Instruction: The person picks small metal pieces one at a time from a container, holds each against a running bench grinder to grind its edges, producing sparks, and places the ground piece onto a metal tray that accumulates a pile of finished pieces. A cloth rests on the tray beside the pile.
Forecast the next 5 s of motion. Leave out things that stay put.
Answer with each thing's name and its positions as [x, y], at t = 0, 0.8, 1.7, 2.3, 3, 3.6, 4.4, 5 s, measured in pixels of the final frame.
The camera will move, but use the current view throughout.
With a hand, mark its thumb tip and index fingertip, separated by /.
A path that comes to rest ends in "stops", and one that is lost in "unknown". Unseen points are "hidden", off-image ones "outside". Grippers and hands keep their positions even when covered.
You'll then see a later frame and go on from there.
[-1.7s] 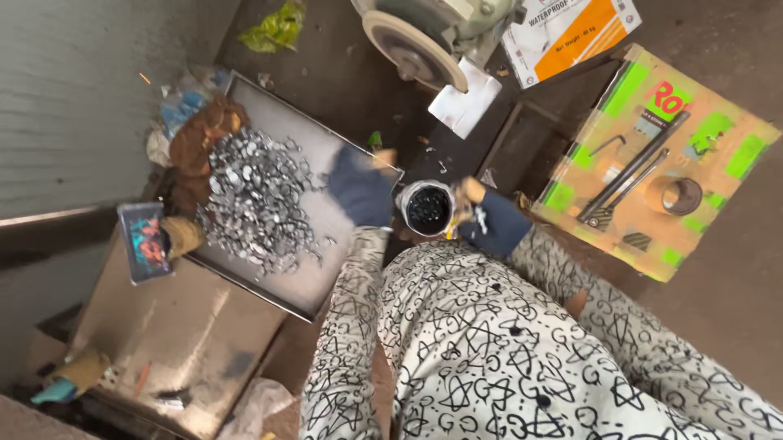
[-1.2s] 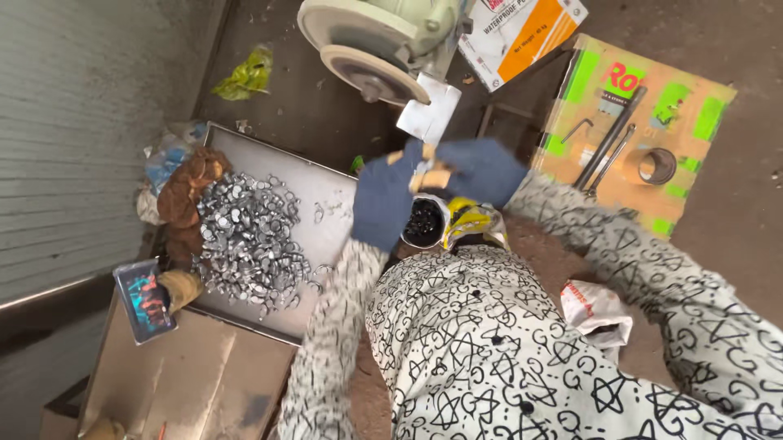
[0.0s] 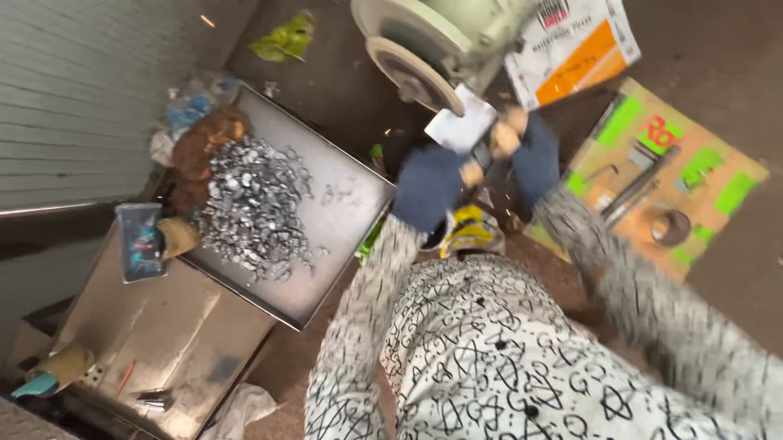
small metal piece: hidden [462, 167] [461, 121] hidden hidden hidden hidden hidden
left hand: [450, 161]/[440, 148] [447, 163]/[444, 140] [451, 143]/[443, 117] [312, 155]/[296, 132] [445, 127]/[440, 119] [451, 138]/[447, 119] [376, 165]/[369, 150] [453, 125]/[439, 123]
right hand: [497, 137]/[490, 138] [457, 180]/[466, 154] [485, 120]/[465, 107] [453, 224]/[460, 217] [473, 137]/[480, 119] [482, 123]/[469, 110] [426, 210]/[431, 194] [469, 135]/[480, 115]

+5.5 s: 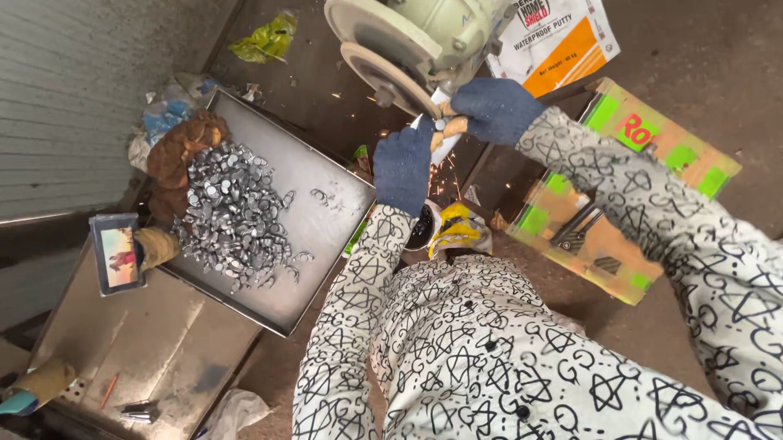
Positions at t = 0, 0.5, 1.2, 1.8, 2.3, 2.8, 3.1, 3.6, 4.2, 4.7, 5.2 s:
small metal piece: hidden hidden hidden hidden hidden hidden [412, 215] [445, 125] [440, 126] hidden hidden
left hand: [433, 144]/[418, 123] [331, 194]/[314, 175] [432, 151]/[433, 129] [421, 144]/[415, 122] [429, 143]/[428, 131] [303, 204]/[292, 191] [399, 209]/[403, 176] [426, 138]/[417, 133] [426, 141]/[425, 115] [283, 161]/[266, 143] [384, 210]/[387, 189]
right hand: [453, 136]/[447, 115] [411, 230]/[405, 234] [449, 154]/[451, 131] [452, 143]/[452, 119] [456, 130]/[452, 110] [426, 229]/[423, 229] [415, 231]/[411, 209] [447, 142]/[459, 126] [453, 132]/[446, 113] [434, 233]/[448, 219] [404, 223]/[402, 201]

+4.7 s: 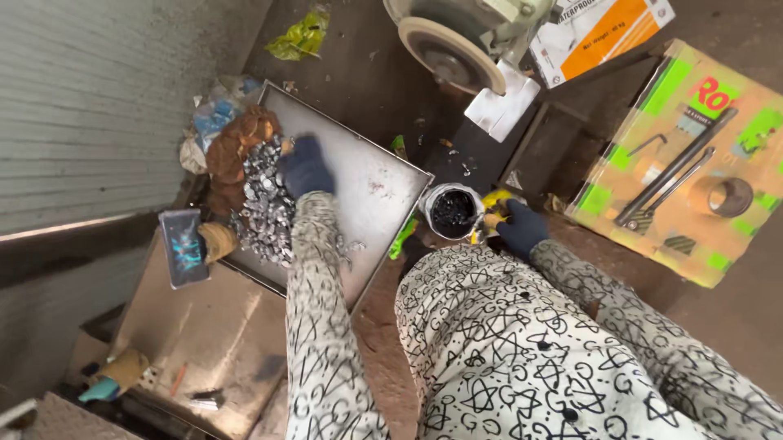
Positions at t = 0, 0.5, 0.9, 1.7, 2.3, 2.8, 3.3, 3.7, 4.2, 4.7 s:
small metal piece: hidden [446, 188] [504, 112] [499, 102] hidden hidden hidden hidden hidden hidden
left hand: [333, 148]/[316, 132] [438, 193]/[441, 171] [483, 125]/[475, 104] [478, 121]/[474, 105] [491, 166]/[479, 144] [389, 170]/[387, 155] [488, 110]/[478, 100] [479, 128]/[476, 104] [501, 166]/[500, 165] [459, 187]/[458, 152]
right hand: [485, 217]/[499, 203] [461, 205]/[457, 182] [507, 132]/[509, 103] [508, 118]/[510, 97] [531, 158]/[516, 165] [454, 212]/[454, 194] [509, 115]/[520, 99] [518, 112]/[508, 92] [533, 150]/[519, 158] [488, 201]/[481, 176]

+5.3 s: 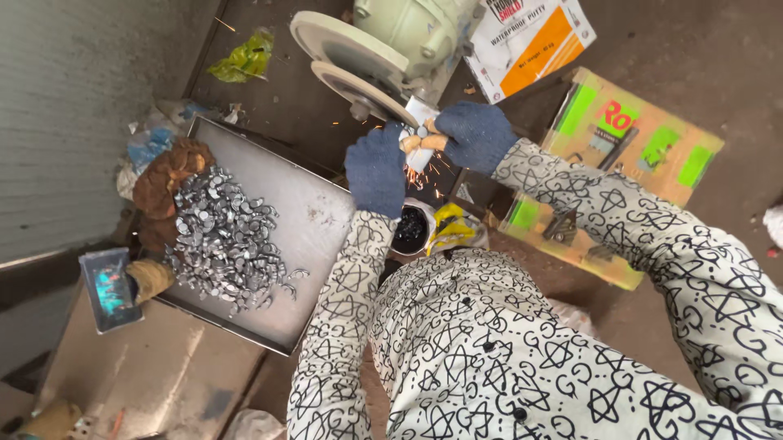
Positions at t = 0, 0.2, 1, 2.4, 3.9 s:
left hand: [398, 149]/[394, 128] [410, 155]/[402, 126] [275, 195]/[258, 184] [285, 219]/[265, 212] [399, 150]/[392, 126]
right hand: [424, 147]/[432, 127] [434, 140]/[426, 123] [425, 239]/[420, 237] [392, 253]/[394, 231] [429, 146]/[433, 127]

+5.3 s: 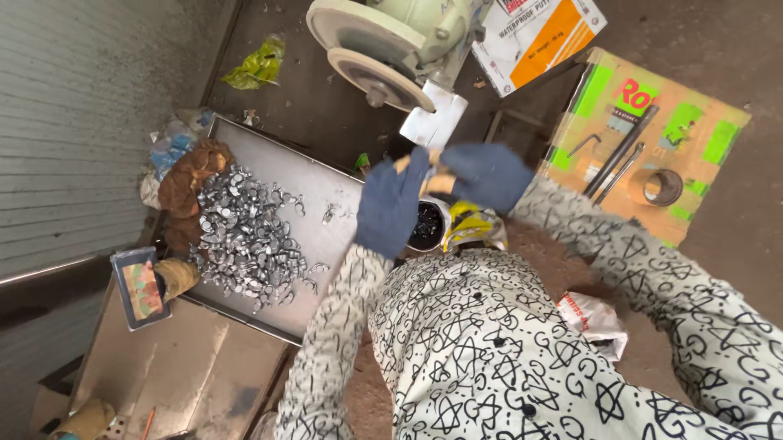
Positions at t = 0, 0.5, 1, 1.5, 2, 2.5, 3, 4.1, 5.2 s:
small metal piece: [431, 172] [432, 127] [436, 116] [432, 114] hidden hidden hidden hidden hidden
left hand: [418, 181]/[420, 150] [412, 141]/[399, 116] [413, 135]/[403, 109] [424, 135]/[417, 117] [339, 207]/[328, 192] [425, 133]/[412, 113] [419, 137]/[413, 119] [394, 187]/[384, 176] [421, 143]/[415, 116]
right hand: [434, 188]/[429, 168] [444, 141]/[442, 116] [442, 129]/[446, 109] [445, 119]/[436, 101] [436, 198]/[437, 213] [439, 133]/[445, 119] [447, 130]/[445, 109] [405, 215]/[404, 189] [448, 129]/[447, 110]

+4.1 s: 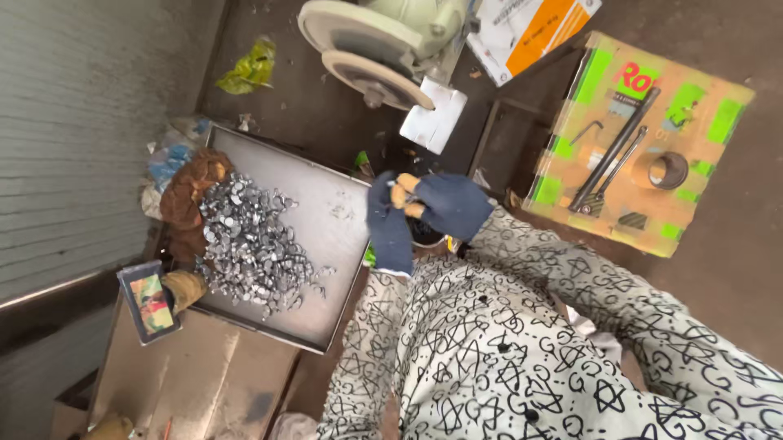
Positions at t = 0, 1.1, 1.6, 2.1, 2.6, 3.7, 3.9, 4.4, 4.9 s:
small metal piece: hidden hidden hidden hidden [420, 185] [432, 110] hidden hidden hidden
handful of small metal pieces: hidden hidden hidden [434, 226] hidden hidden [482, 164] hidden hidden
left hand: [394, 185]/[384, 174] [419, 139]/[411, 112] [460, 168]/[440, 143] [305, 209]/[299, 183] [425, 190]/[407, 138] [424, 134]/[418, 110] [448, 153]/[438, 145] [330, 198]/[315, 193] [422, 127]/[412, 115]
right hand: [408, 213]/[404, 187] [446, 123]/[444, 104] [475, 109]/[469, 128] [469, 206]/[416, 203] [437, 200]/[434, 169] [445, 116]/[439, 95] [471, 128]/[464, 126] [422, 224]/[419, 217] [443, 127]/[449, 105]

